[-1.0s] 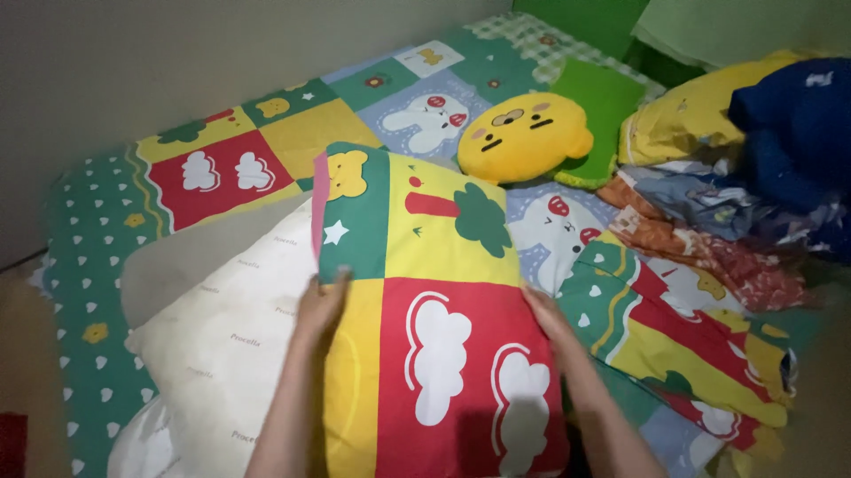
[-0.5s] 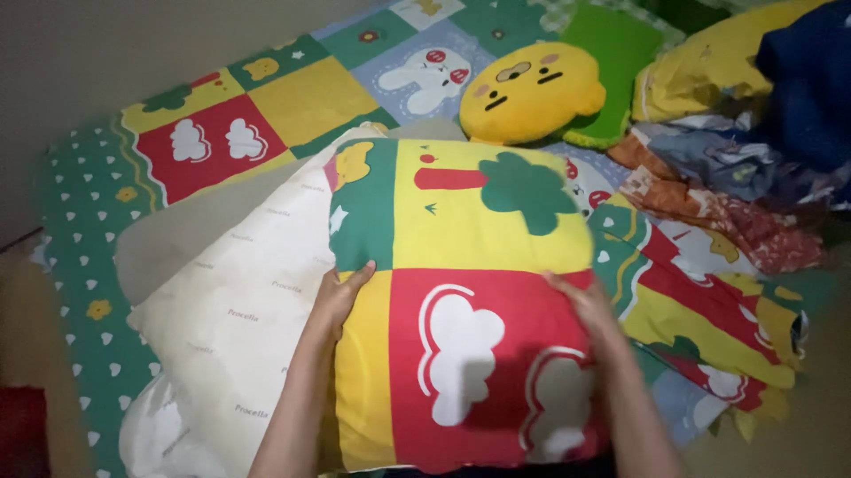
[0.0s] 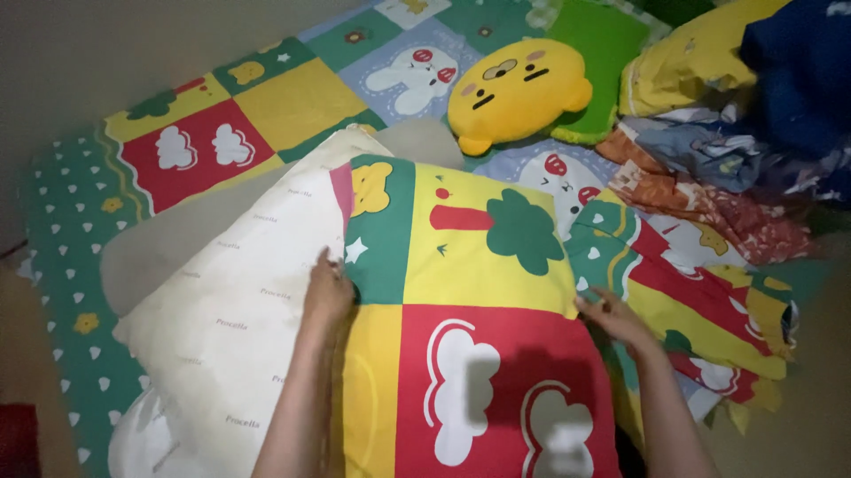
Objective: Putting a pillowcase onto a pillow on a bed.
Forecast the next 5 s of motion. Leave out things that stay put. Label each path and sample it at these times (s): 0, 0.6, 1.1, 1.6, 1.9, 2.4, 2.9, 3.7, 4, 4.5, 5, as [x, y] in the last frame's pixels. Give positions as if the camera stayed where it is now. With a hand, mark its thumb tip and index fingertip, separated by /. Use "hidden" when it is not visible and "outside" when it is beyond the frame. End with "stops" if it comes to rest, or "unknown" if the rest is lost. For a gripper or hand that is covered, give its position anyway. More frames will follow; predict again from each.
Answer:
pillow in colorful patchwork pillowcase: [465, 319] [458, 312] [469, 309] [464, 313] [469, 311] [512, 98] [482, 229] [480, 294] [492, 286] [479, 309] [488, 305]
left hand: [346, 271]/[329, 252] [396, 224]/[383, 232] [365, 222]/[358, 222] [338, 272]/[320, 273] [397, 261]/[381, 264] [362, 52]/[323, 13] [366, 244]/[359, 215] [443, 275]/[447, 249] [348, 191]/[310, 195] [274, 284]/[277, 296] [293, 307]/[303, 314]
right hand: [578, 302]/[593, 289] [502, 243]/[514, 226] [577, 228]/[586, 220] [554, 262]/[575, 259] [542, 258]/[546, 254] [723, 17]/outside [628, 179]/[634, 152] [690, 351]/[652, 326] [625, 333]/[641, 329] [569, 274]/[600, 251] [381, 333]/[388, 316]

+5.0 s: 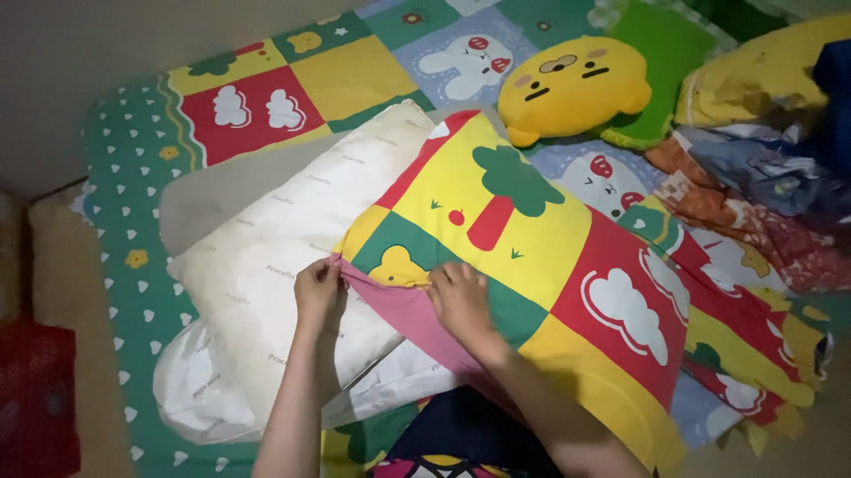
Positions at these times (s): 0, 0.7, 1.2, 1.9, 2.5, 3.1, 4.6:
pillow in colorful patchwork pillowcase: [532, 279] [539, 276] [535, 281] [526, 275] [521, 262] [506, 268] [499, 199]
left hand: [342, 257]/[350, 265] [324, 237]/[351, 232] [374, 203]/[362, 194] [402, 223]/[391, 195] [561, 206]/[561, 177] [467, 163]/[447, 134] [380, 161]/[372, 175]
right hand: [424, 292]/[432, 277] [455, 271]/[462, 265] [485, 263]/[489, 244] [614, 326]/[639, 308] [601, 207]/[618, 185] [627, 279]/[635, 265] [630, 188]/[631, 185]

